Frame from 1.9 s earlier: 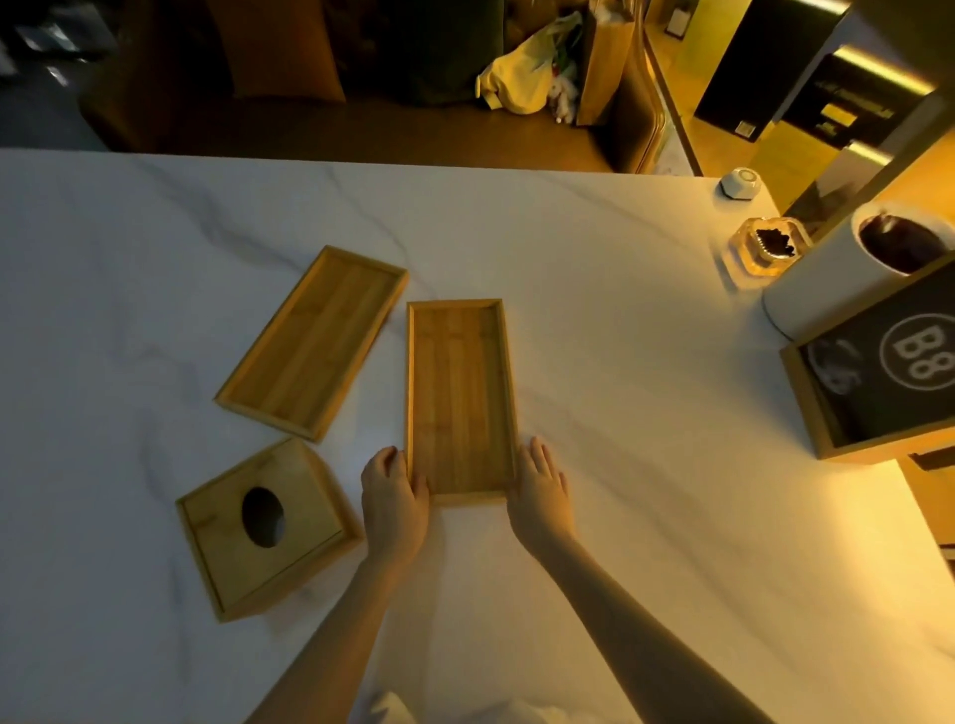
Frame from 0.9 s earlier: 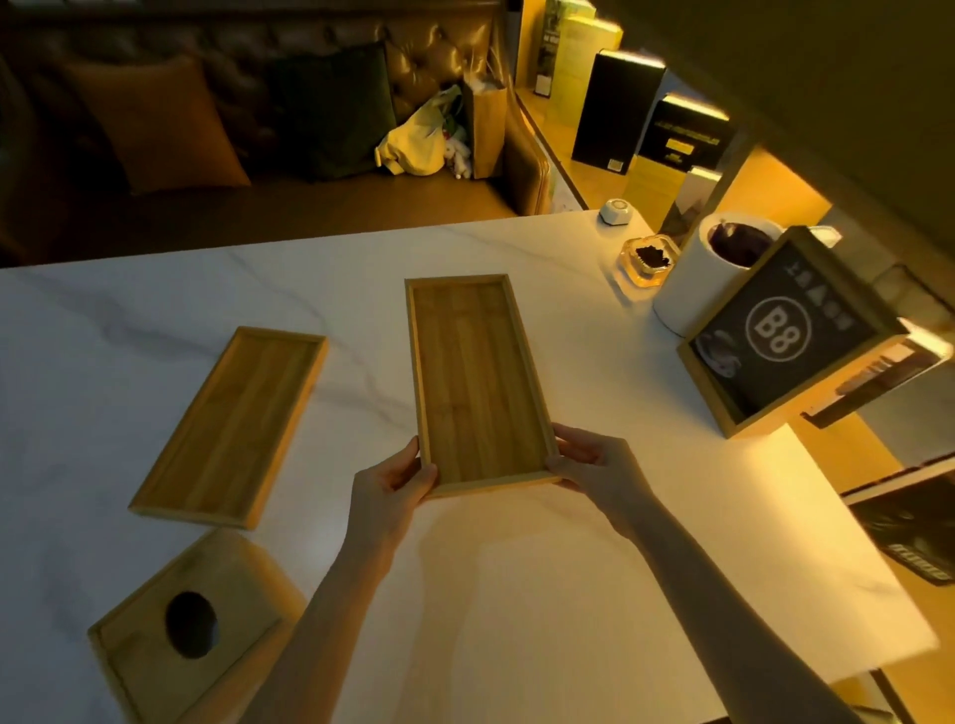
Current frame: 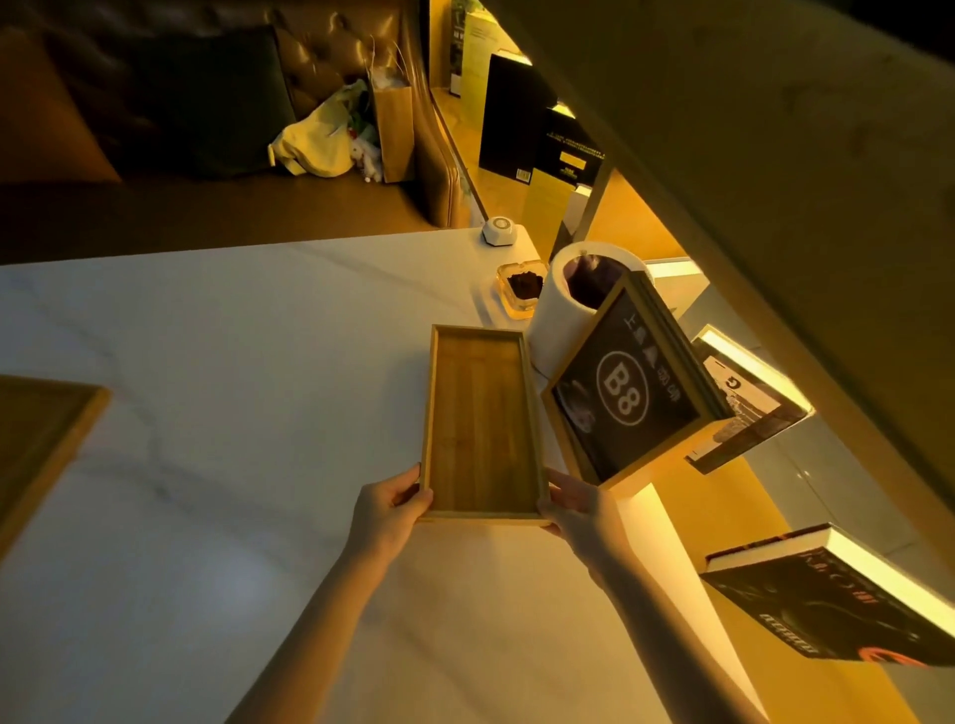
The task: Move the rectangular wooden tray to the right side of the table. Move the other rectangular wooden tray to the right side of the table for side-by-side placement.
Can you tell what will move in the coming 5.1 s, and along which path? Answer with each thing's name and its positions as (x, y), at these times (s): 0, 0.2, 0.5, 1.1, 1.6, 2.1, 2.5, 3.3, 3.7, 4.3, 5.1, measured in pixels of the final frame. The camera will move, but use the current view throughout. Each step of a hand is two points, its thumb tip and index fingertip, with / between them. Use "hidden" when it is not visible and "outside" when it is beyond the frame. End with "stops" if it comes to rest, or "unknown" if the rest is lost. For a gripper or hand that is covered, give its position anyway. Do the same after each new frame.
rectangular wooden tray: (482, 418) (487, 415) (492, 418) (491, 415) (495, 417) stops
rectangular wooden tray: (30, 448) (30, 448) (30, 448) (30, 448) (30, 448) (30, 448) (30, 448) (30, 448) (30, 448) (30, 448) (51, 469)
left hand: (430, 489)/(425, 464) (434, 484)/(430, 457) (450, 485)/(444, 460) (448, 495)/(439, 470) (466, 531)/(458, 493) (475, 529)/(467, 492) (475, 530)/(469, 490) (223, 545)/(229, 517) outside outside outside
right hand: (543, 497)/(537, 474) (545, 491)/(541, 468) (558, 482)/(548, 470) (539, 515)/(550, 479) (527, 547)/(542, 493) (536, 550)/(552, 496) (538, 549)/(551, 495) (342, 500)/(365, 489) (17, 569)/(58, 500) outside outside

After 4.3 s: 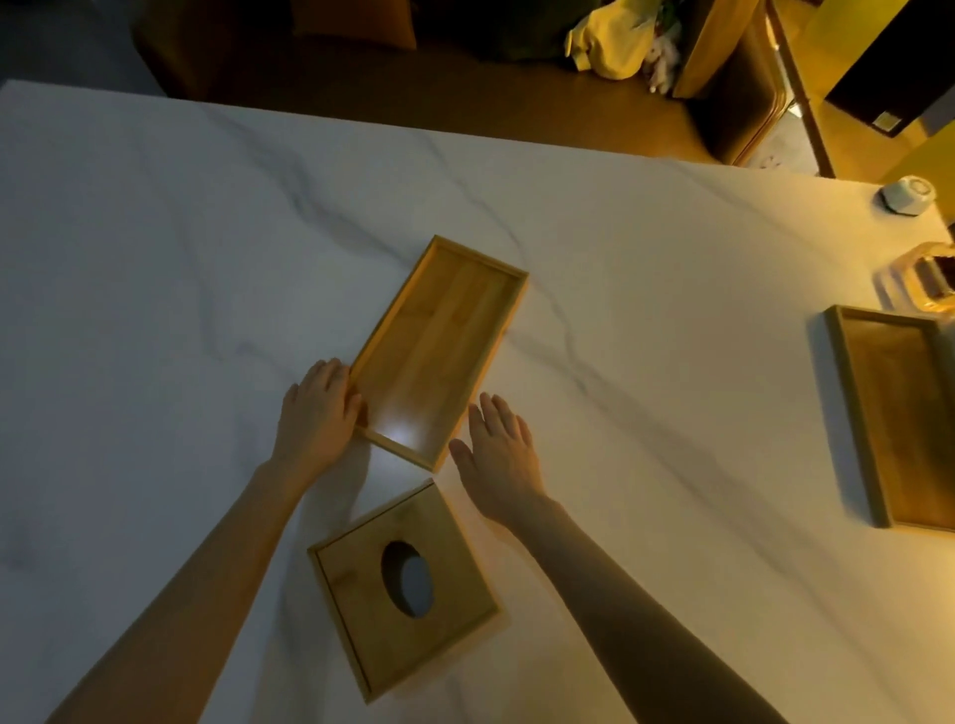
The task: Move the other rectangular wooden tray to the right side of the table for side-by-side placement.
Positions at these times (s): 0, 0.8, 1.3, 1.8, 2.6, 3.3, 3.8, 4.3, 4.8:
rectangular wooden tray: (437, 348) (467, 337) (635, 340) (807, 378) (807, 391) (784, 394) (783, 393) (813, 400) (813, 405)
left hand: (353, 396)/(344, 375) (395, 398)/(392, 361) (582, 422)/(569, 373) (767, 454)/(747, 412) (773, 467)/(751, 427) (739, 471)/(725, 431) (743, 471)/(727, 431) (802, 522)/(736, 458) (806, 528)/(753, 467)
right hand: (453, 434)/(475, 395) (507, 419)/(522, 382) (722, 444)/(710, 391) (901, 482)/(885, 433) (894, 490)/(880, 448) (869, 495)/(850, 470) (857, 500)/(851, 468) (877, 561)/(862, 500) (873, 554)/(879, 499)

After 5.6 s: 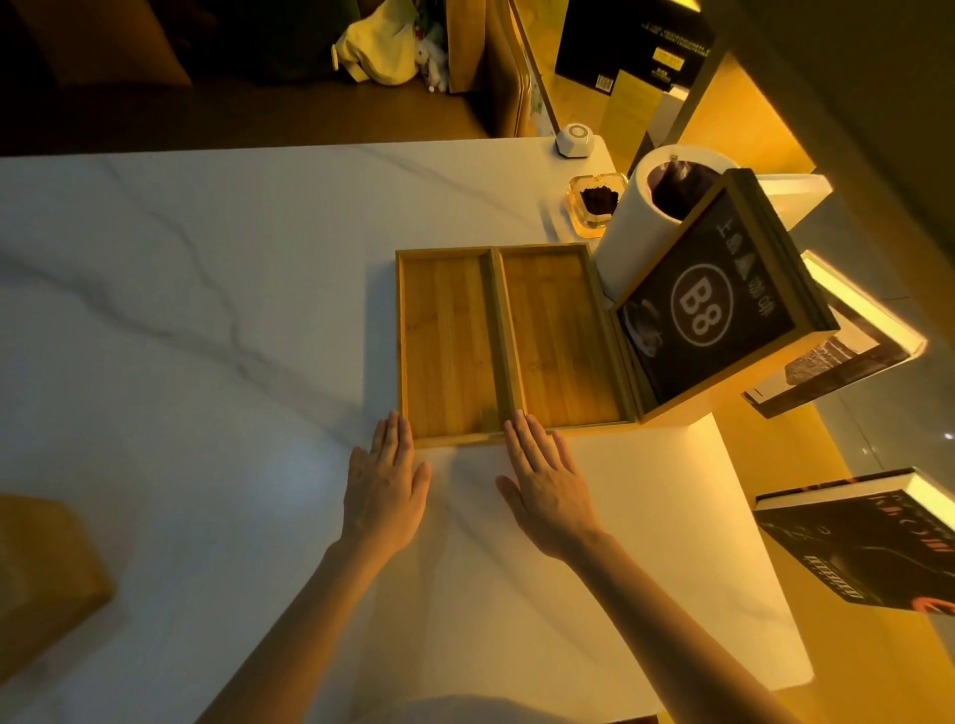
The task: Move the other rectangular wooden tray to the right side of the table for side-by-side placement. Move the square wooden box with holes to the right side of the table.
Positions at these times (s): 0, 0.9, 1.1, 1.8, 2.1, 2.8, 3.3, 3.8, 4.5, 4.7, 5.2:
square wooden box with oval hole: (37, 578) (37, 578) (37, 578) (98, 550) (105, 548) (175, 461) (412, 438) (569, 493) (607, 504) stops
left hand: (431, 458)/(402, 414) (387, 445)/(382, 413) (260, 434)/(266, 430) outside outside outside (272, 476)/(273, 454) (522, 504)/(495, 493) (592, 524)/(542, 452) (618, 568)/(569, 490) (599, 566)/(585, 470)
right hand: (490, 469)/(503, 414) (480, 443)/(493, 433) (378, 429)/(403, 428) outside/(75, 548) outside/(34, 596) (50, 535)/(101, 540) (397, 501)/(411, 508) (622, 540)/(620, 549) (671, 539)/(688, 525) (669, 557)/(706, 513) (654, 571)/(704, 541)

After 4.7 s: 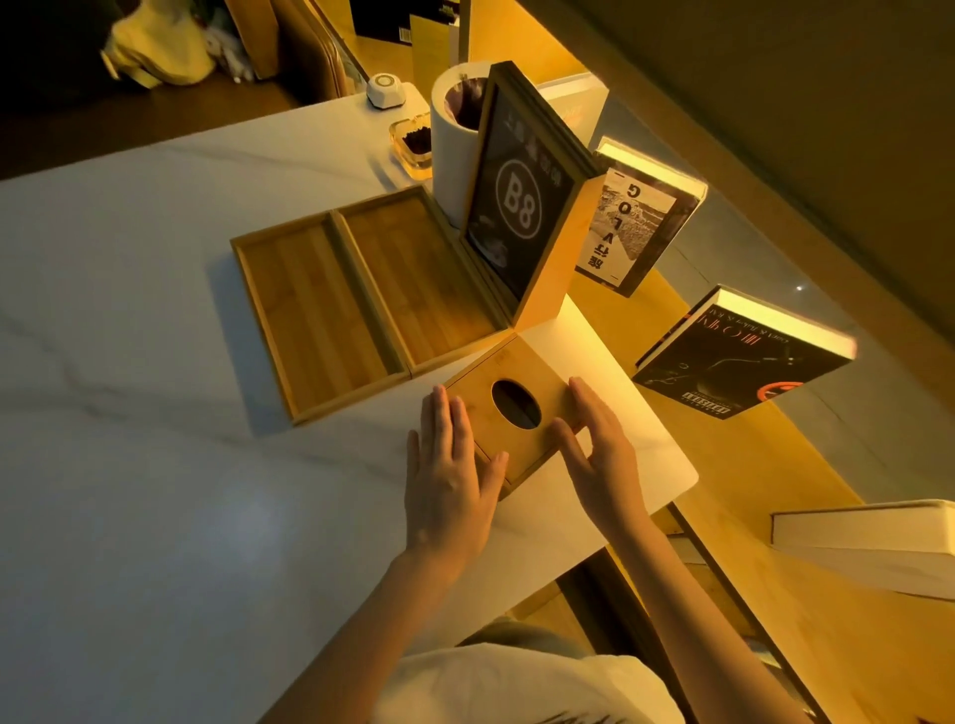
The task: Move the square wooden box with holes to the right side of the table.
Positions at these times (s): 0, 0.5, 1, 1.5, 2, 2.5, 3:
square wooden box with oval hole: (513, 411) (512, 413) (514, 411) (558, 366) (577, 340) stops
left hand: (506, 440)/(454, 397) (492, 447)/(460, 373) (497, 452)/(459, 384) (544, 397)/(512, 332) (572, 373)/(531, 315) (572, 371)/(532, 314) (563, 358)/(530, 312)
right hand: (550, 418)/(572, 373) (542, 436)/(576, 397) (499, 458)/(536, 400) (547, 405)/(584, 357) (575, 376)/(603, 328) (577, 376)/(600, 327) (571, 368)/(598, 322)

